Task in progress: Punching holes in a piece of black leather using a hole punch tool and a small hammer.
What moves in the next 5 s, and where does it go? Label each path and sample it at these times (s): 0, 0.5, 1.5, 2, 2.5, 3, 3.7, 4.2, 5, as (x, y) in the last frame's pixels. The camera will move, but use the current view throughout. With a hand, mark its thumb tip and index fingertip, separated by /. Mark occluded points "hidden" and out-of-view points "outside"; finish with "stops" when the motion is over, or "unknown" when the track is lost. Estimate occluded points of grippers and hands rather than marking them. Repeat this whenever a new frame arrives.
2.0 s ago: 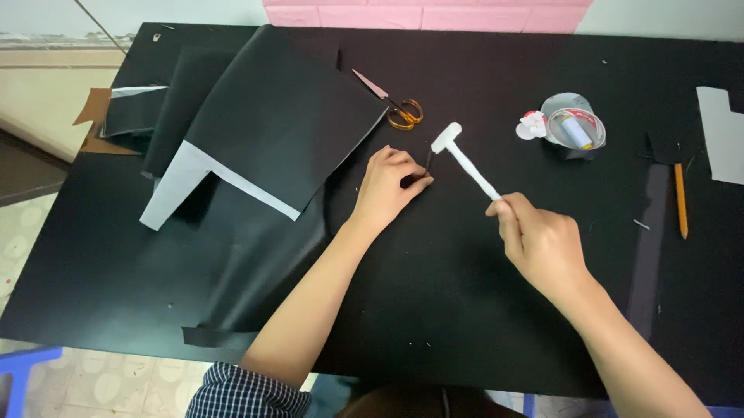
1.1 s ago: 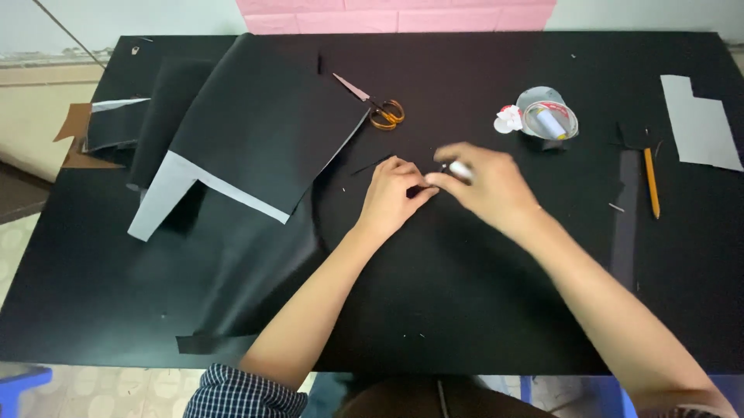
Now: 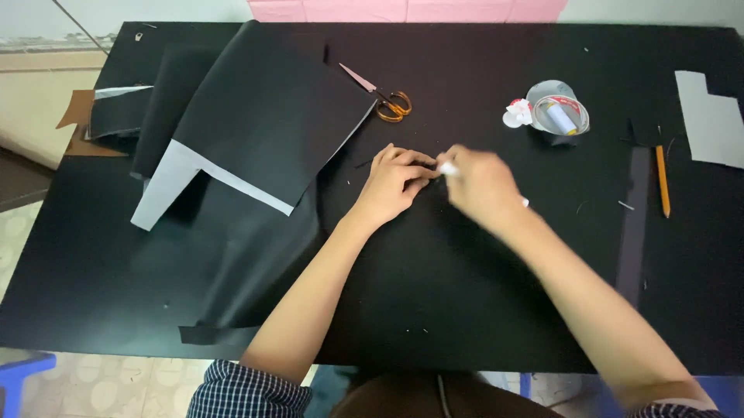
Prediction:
small white hammer: (450, 170) (448, 170) (461, 165) (473, 198) (475, 163) (482, 160) (476, 166) (469, 172) (456, 178)
left hand: (430, 181)/(436, 177) (430, 180)/(435, 179) (430, 181)/(436, 181) (430, 183)/(434, 184) (431, 181)/(439, 179) (429, 181)/(438, 180) (430, 182)/(438, 180) (430, 181)/(438, 179) (450, 179)/(450, 167)
right hand: (449, 167)/(451, 166) (450, 173)/(448, 164) (447, 161)/(449, 165) (437, 188)/(436, 183) (451, 154)/(455, 173) (460, 147)/(464, 165) (453, 150)/(462, 170) (452, 157)/(457, 171) (449, 168)/(452, 166)

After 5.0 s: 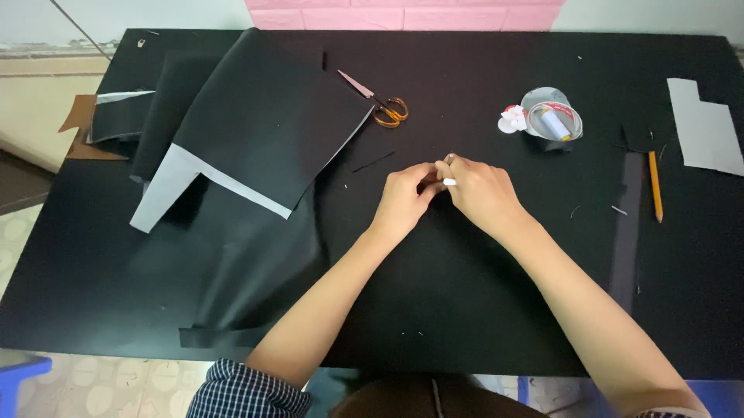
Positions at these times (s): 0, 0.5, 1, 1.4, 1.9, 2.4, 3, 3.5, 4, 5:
small white hammer: (451, 182) (549, 168) (493, 138) (470, 152) (485, 148) (490, 141) (501, 135) (491, 134) (500, 135) (472, 155)
metal hole punch: (446, 171) (445, 162) (421, 150) (427, 149) (429, 152) stops
small black leather piece: (427, 188) (426, 185) (405, 172) stops
left hand: (445, 184)/(445, 172) (445, 185)/(447, 179) (427, 169)/(425, 166) stops
right hand: (444, 173)/(448, 171) (593, 117)/(556, 159) (515, 155)/(497, 153) (489, 186)/(474, 161) (512, 172)/(498, 176) (523, 171)/(510, 174) (526, 174)/(518, 177) (527, 173)/(512, 175) (527, 173)/(517, 182) (504, 188)/(501, 192)

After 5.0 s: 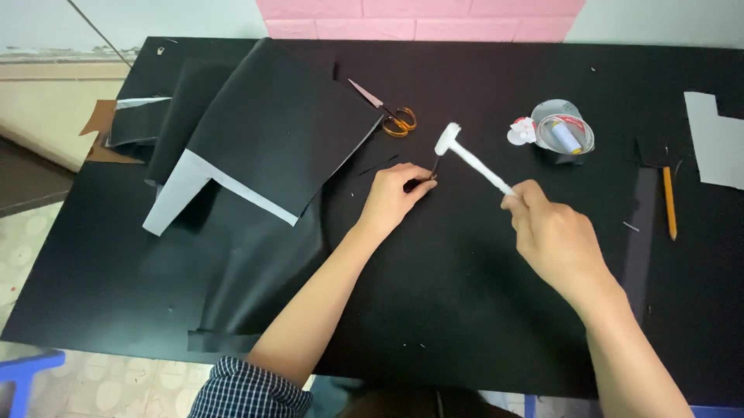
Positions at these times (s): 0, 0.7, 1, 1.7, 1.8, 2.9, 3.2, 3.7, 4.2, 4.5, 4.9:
small white hammer: (479, 167) (535, 163) (517, 208) (501, 208) (512, 221) (509, 219) (513, 210) (526, 201) (561, 212) (577, 207) (583, 192)
metal hole punch: (435, 167) (441, 174) (465, 198) (476, 209) (466, 215) (478, 211) (482, 211) (496, 203) (557, 168) (599, 161) (565, 172)
small black leather piece: (416, 186) (423, 196) (443, 214) (445, 221) (446, 221) (448, 217) (448, 214) (444, 212) (424, 188) (425, 190) (428, 195)
left hand: (435, 181)/(436, 177) (444, 197)/(445, 189) (465, 216)/(461, 210) (461, 223)/(462, 217) (461, 223)/(462, 218) (450, 206)/(448, 208) (455, 217)/(455, 216) (445, 210)/(455, 209) (407, 180)/(421, 166) (409, 178)/(407, 178) (439, 204)/(444, 190)
right hand: (511, 202)/(509, 206) (563, 160)/(556, 165) (491, 204)/(485, 183) (484, 201)/(482, 216) (476, 206)/(473, 219) (473, 204)/(479, 225) (480, 202)/(494, 227) (495, 190)/(498, 199) (581, 148)/(552, 164) (634, 152)/(610, 153) (573, 162)/(556, 174)

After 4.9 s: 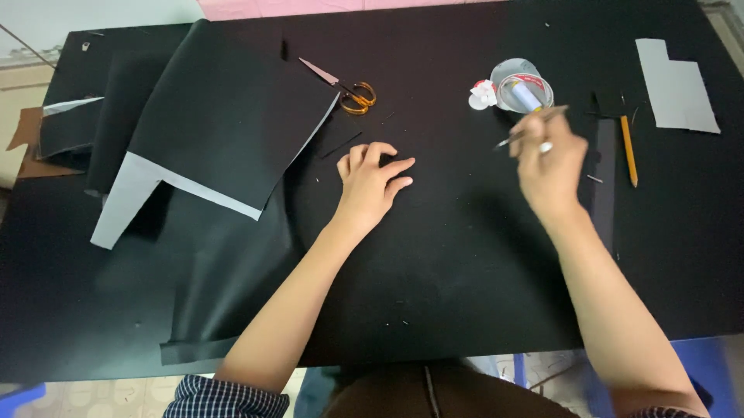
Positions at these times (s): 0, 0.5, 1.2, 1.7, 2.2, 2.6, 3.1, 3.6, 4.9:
small white hammer: (545, 149) (494, 169) (529, 156) (526, 159) (522, 160) (477, 176) (440, 159) (439, 165) (474, 152)
metal hole punch: (527, 130) (474, 155) (509, 136) (503, 141) (499, 143) (454, 167) (409, 153) (408, 159) (399, 155)
small black leather piece: (395, 171) (401, 181) (381, 118) (380, 122) (390, 131) (390, 167) (379, 176) (362, 166) (362, 166)
left hand: (408, 178)/(411, 163) (419, 198)/(418, 161) (398, 149)/(380, 124) (401, 151)/(387, 127) (408, 159)/(387, 133) (407, 182)/(380, 133) (405, 173)/(403, 166) (403, 178)/(404, 165) (411, 185)/(403, 179)
right hand: (533, 119)/(518, 134) (462, 152)/(471, 160) (510, 126)/(494, 139) (507, 128)/(492, 142) (503, 132)/(489, 144) (447, 157)/(452, 170) (401, 146)/(410, 161) (398, 156)/(412, 162) (514, 98)/(467, 126)

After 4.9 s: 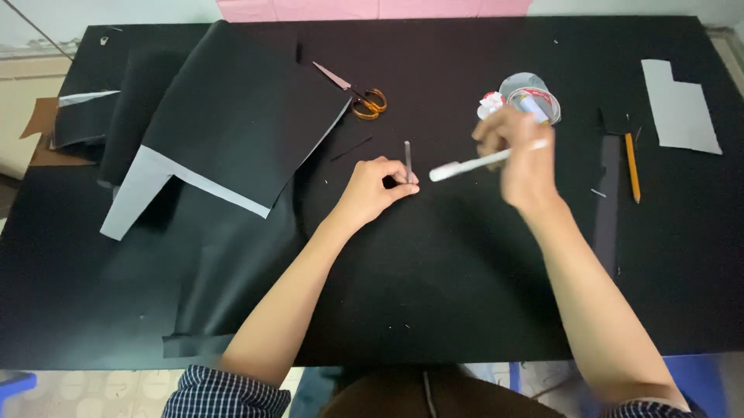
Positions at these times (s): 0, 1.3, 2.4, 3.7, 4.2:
small white hammer: (482, 161) (451, 133) (465, 125) (465, 138) (441, 154)
metal hole punch: (408, 161) (391, 139) (397, 145) (401, 149) (399, 152)
left hand: (419, 191)/(410, 185) (400, 159)/(401, 159) (405, 165)/(399, 163) stops
right hand: (524, 110)/(477, 136) (483, 157)/(456, 171) (490, 158)/(466, 162) (482, 166)/(478, 173) (461, 178)/(464, 185)

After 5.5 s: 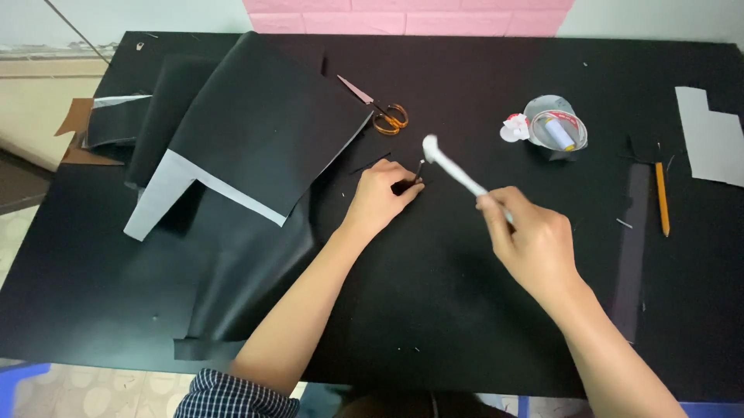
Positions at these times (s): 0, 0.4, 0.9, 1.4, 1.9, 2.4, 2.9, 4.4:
small white hammer: (464, 179) (478, 166) (463, 175) (509, 165) (481, 194) (463, 216) (457, 226) (463, 216)
metal hole punch: (420, 172) (419, 172) (420, 170) (425, 175) (464, 213) hidden hidden hidden
small black leather piece: (402, 187) (402, 187) (402, 187) (402, 187) (439, 221) (431, 218) stops
left hand: (423, 186)/(418, 182) (423, 185)/(418, 180) (422, 185)/(419, 181) (429, 190)/(426, 188) (456, 219)/(457, 220) (451, 225)/(449, 216) stops
right hand: (486, 202)/(486, 210) (502, 195)/(495, 208) (490, 199)/(489, 208) (504, 191)/(497, 177) (469, 194)/(473, 214) (459, 212)/(464, 216) (461, 217)/(463, 226) (461, 206)/(473, 231)

